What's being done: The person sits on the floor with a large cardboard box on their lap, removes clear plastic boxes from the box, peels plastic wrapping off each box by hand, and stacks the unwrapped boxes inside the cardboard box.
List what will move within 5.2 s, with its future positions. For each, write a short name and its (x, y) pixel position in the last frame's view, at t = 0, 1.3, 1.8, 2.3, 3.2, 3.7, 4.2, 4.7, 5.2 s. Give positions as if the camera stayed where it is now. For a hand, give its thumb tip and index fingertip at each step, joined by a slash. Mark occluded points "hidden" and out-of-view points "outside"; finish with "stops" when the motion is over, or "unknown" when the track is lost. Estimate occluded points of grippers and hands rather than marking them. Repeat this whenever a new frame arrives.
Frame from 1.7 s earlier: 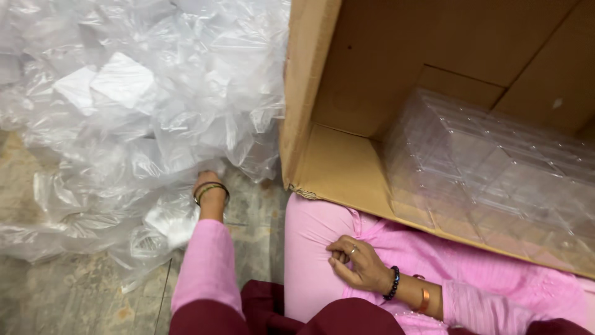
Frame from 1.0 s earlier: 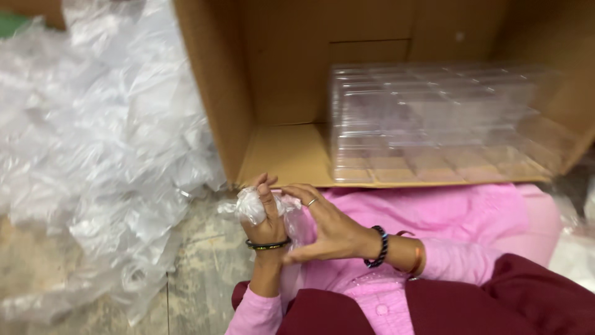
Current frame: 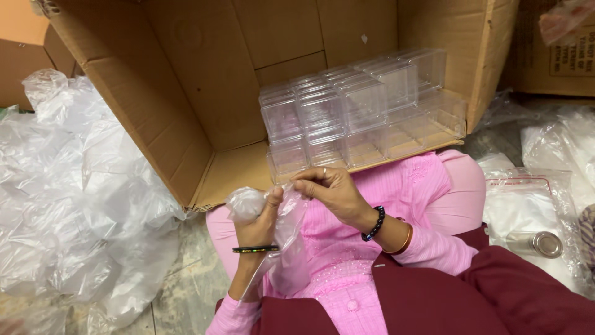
crumpled wad of plastic wrap: (244, 203) (268, 122) (258, 135) (272, 185) (170, 238) (227, 204) (254, 190) (261, 188) (287, 142)
clear plastic bag with white insert: (286, 242) (304, 176) (292, 174) (307, 217) (126, 270) stops
clear plastic bag with white insert: hidden hidden hidden hidden (224, 256) (279, 234) (300, 237) (301, 237) (329, 212)
left hand: (277, 191)/(276, 198) (294, 139)/(299, 135) (302, 160)/(309, 158) (292, 192)/(301, 190) (176, 223)/(192, 211) (260, 190)/(260, 195) (290, 188)/(283, 185) (291, 183)/(294, 189) (307, 153)/(310, 148)
right hand: (301, 186)/(296, 186) (347, 119)/(345, 109) (332, 115)/(335, 124) (302, 145)/(304, 154) (253, 216)/(249, 200) (300, 174)/(296, 174) (307, 183)/(302, 182) (312, 180)/(311, 184) (372, 147)/(371, 141)

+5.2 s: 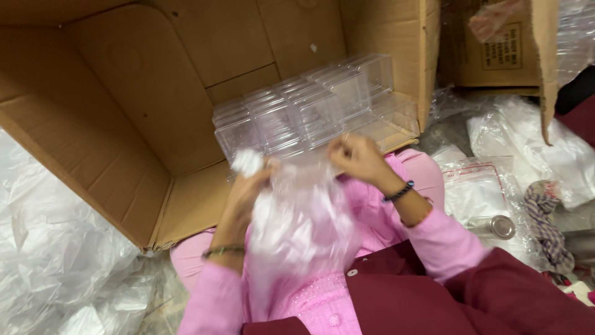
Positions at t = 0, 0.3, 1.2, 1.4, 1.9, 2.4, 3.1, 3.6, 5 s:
crumpled wad of plastic wrap: (247, 162) (273, 118) (162, 280) (148, 289) (112, 312) (214, 233) (219, 228) (220, 228) (227, 224)
clear plastic bag with white insert: (299, 228) (309, 160) (210, 287) outside hidden hidden hidden hidden hidden
clear plastic bag with white insert: hidden hidden hidden hidden (173, 322) (271, 256) (268, 256) (271, 257) (274, 265)
left hand: (269, 171)/(272, 165) (297, 122)/(299, 124) (203, 273)/(224, 271) (166, 314)/(187, 313) (116, 298)/(120, 290) (246, 220)/(243, 226) (248, 214)/(248, 230) (250, 214)/(254, 218) (260, 219)/(258, 214)
right hand: (333, 157)/(331, 152) (339, 97)/(343, 110) (251, 209)/(254, 208) (251, 215)/(255, 214) (244, 219)/(243, 214) (271, 206)/(266, 203) (271, 210)/(268, 210) (270, 213)/(268, 213) (273, 213)/(273, 217)

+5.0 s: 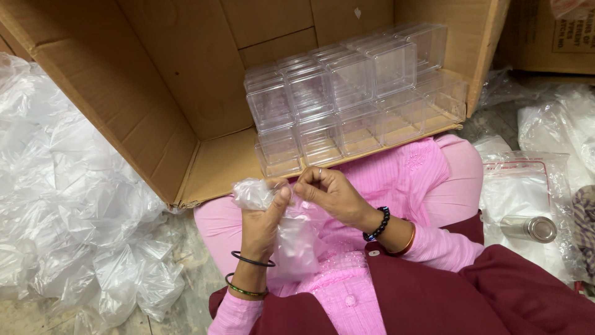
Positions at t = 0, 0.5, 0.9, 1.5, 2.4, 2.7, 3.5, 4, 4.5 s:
crumpled wad of plastic wrap: (252, 194) (251, 195) (255, 198) (256, 194) (256, 199) (261, 198) (236, 151) (209, 201) (180, 254)
clear plastic bag with white insert: (296, 239) (298, 238) (297, 241) (292, 245) (294, 236) (296, 236) (270, 189) (258, 212) (233, 247)
left hand: (285, 193)/(284, 186) (284, 198)/(280, 193) (283, 194)/(281, 195) (281, 197)/(278, 190) (283, 191)/(286, 197) (285, 190)/(293, 201) (254, 150)/(257, 152) (247, 185)/(248, 181) (209, 253)/(208, 236)
right hand: (300, 187)/(298, 191) (301, 187)/(302, 192) (300, 191)/(302, 197) (297, 194)/(295, 197) (304, 192)/(301, 194) (309, 184)/(307, 191) (295, 140)/(298, 142) (285, 164)/(286, 168) (263, 206)/(261, 200)

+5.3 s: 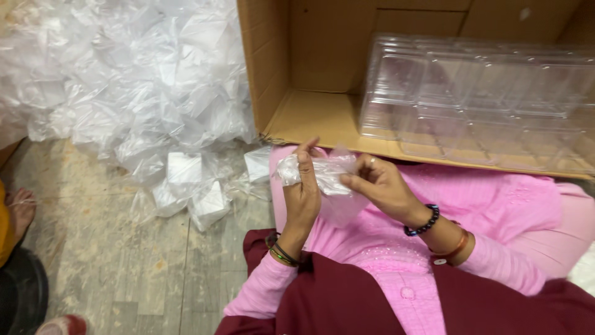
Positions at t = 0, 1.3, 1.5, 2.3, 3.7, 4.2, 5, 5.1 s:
crumpled wad of plastic wrap: (289, 169) (339, 144) (356, 146) (358, 157) (353, 138) (301, 194) hidden hidden
clear plastic bag with white insert: (335, 183) (366, 207) (374, 211) (381, 221) (384, 185) (334, 218) (209, 224) (209, 224)
left hand: (304, 157)/(318, 145) (375, 147)/(359, 153) (389, 164)/(378, 153) (396, 170)/(388, 171) (377, 139)/(376, 148) (295, 217)/(313, 216) (236, 160)/(215, 164) (234, 157)/(216, 163)
right hand: (344, 182)/(341, 179) (412, 158)/(404, 152) (409, 158)/(403, 155) (418, 169)/(407, 170) (431, 148)/(428, 147) (324, 170)/(322, 170) (252, 160)/(270, 145) (251, 159)/(266, 145)

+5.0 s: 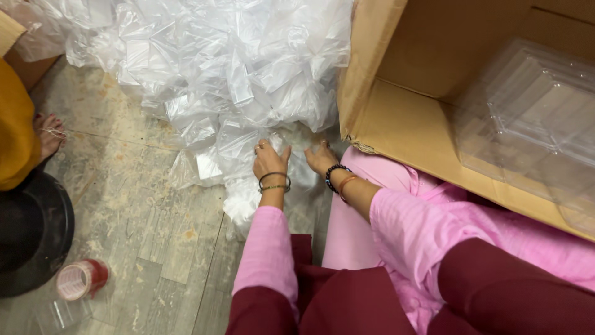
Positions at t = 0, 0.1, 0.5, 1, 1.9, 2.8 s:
crumpled wad of plastic wrap: hidden hidden hidden (205, 153) (163, 182) (379, 233)
clear plastic bag with white insert: (244, 149) (245, 148) (237, 146) (242, 168) (241, 188) (404, 280)
clear plastic box: hidden hidden hidden (286, 145) (284, 171) (514, 222)
left hand: (288, 146)/(264, 145) (286, 141)/(264, 142) (259, 135)/(250, 142) (227, 144)/(225, 151) (191, 164)/(193, 169) (420, 238)/(407, 252)
right hand: (303, 148)/(324, 135) (302, 147)/(320, 134) (296, 149)/(308, 134) (276, 150)/(292, 139) (271, 165)/(272, 141) (507, 252)/(529, 252)

